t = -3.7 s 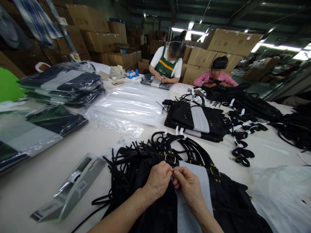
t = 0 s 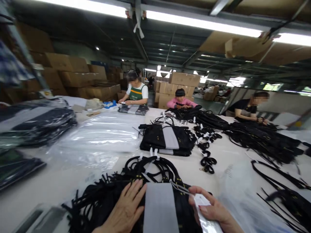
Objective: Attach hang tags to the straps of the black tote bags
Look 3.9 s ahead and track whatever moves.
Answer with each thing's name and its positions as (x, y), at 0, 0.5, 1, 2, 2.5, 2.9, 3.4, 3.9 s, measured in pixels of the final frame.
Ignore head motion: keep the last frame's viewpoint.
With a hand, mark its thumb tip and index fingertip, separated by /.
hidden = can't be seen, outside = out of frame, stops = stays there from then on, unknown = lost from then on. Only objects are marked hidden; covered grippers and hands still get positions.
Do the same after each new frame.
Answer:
white tag in shiny plastic sleeve: (207, 215) (164, 199) (155, 214) hidden hidden (151, 212) (141, 205) (127, 202)
left hand: (138, 202)/(147, 186) (147, 189)/(151, 189) (139, 187)/(143, 190) (133, 181)/(139, 178) (137, 184)/(139, 183) (133, 179)/(134, 179) (125, 180)/(124, 180) (117, 213)/(120, 212)
right hand: (201, 208)/(191, 189) (162, 199)/(158, 185) (155, 207)/(156, 191) (143, 183)/(146, 193) (139, 182)/(138, 189) (136, 194)/(141, 186) (134, 193)/(141, 185) (126, 199)/(129, 206)

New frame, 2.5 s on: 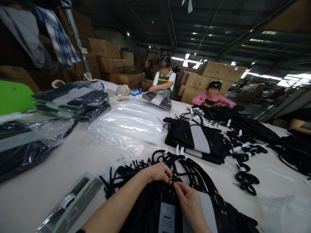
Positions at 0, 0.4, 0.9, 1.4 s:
white tag in shiny plastic sleeve: hidden (192, 224) (182, 214) (168, 205)
left hand: (171, 184)/(173, 183) (166, 176)/(168, 177) (163, 178)/(161, 177) (162, 216)/(161, 212)
right hand: (174, 183)/(171, 188) (173, 196)/(175, 186) (176, 197)/(177, 187) (168, 202)/(168, 208)

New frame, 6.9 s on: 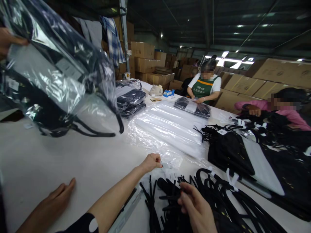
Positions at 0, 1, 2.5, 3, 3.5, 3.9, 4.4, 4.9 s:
left hand: (161, 168)/(158, 165) (160, 166)/(157, 164) (156, 171)/(155, 168) (150, 186)/(153, 183) (154, 161)/(162, 158) (153, 164)/(157, 156) (149, 163)/(152, 158) (154, 166)/(153, 161)

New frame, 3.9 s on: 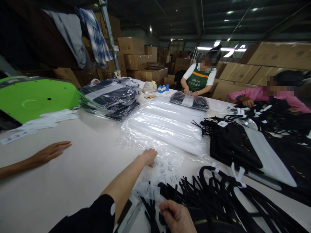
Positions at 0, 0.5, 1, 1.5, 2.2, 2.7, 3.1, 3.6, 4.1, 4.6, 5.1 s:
grey barcode hang tag: hidden hidden (152, 170) (141, 176) (125, 160) (185, 216) outside hidden hidden outside hidden
left hand: (152, 167)/(156, 158) (147, 168)/(149, 162) (151, 172)/(149, 168) (140, 175)/(140, 172) (132, 158)/(127, 159) (190, 216)/(175, 208) unknown
right hand: (165, 213)/(159, 213) (166, 199)/(161, 200) (165, 179)/(162, 168) (159, 185)/(151, 183) (155, 192)/(153, 189) (231, 228)/(212, 202) unknown

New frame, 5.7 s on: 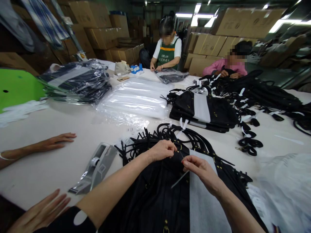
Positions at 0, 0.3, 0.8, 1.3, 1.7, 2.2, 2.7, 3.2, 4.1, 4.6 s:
grey barcode hang tag: (180, 179) (184, 178) (175, 174) (174, 174) (176, 173) (181, 173) (179, 174) (177, 165) (174, 164) (174, 164)
left hand: (171, 154)/(172, 156) (181, 160)/(179, 155) (178, 159)/(177, 161) (177, 158)/(176, 160) (175, 157)/(176, 159) (175, 157)/(177, 158) (181, 158)/(180, 161) (176, 152)/(177, 156) stops
right hand: (184, 162)/(182, 162) (185, 165)/(184, 165) (180, 160)/(181, 161) (179, 160)/(179, 160) (181, 158)/(180, 161) (184, 157)/(181, 159) (184, 155)/(184, 155) (185, 156)/(182, 154) (182, 149)/(180, 151) (182, 150)/(181, 152)

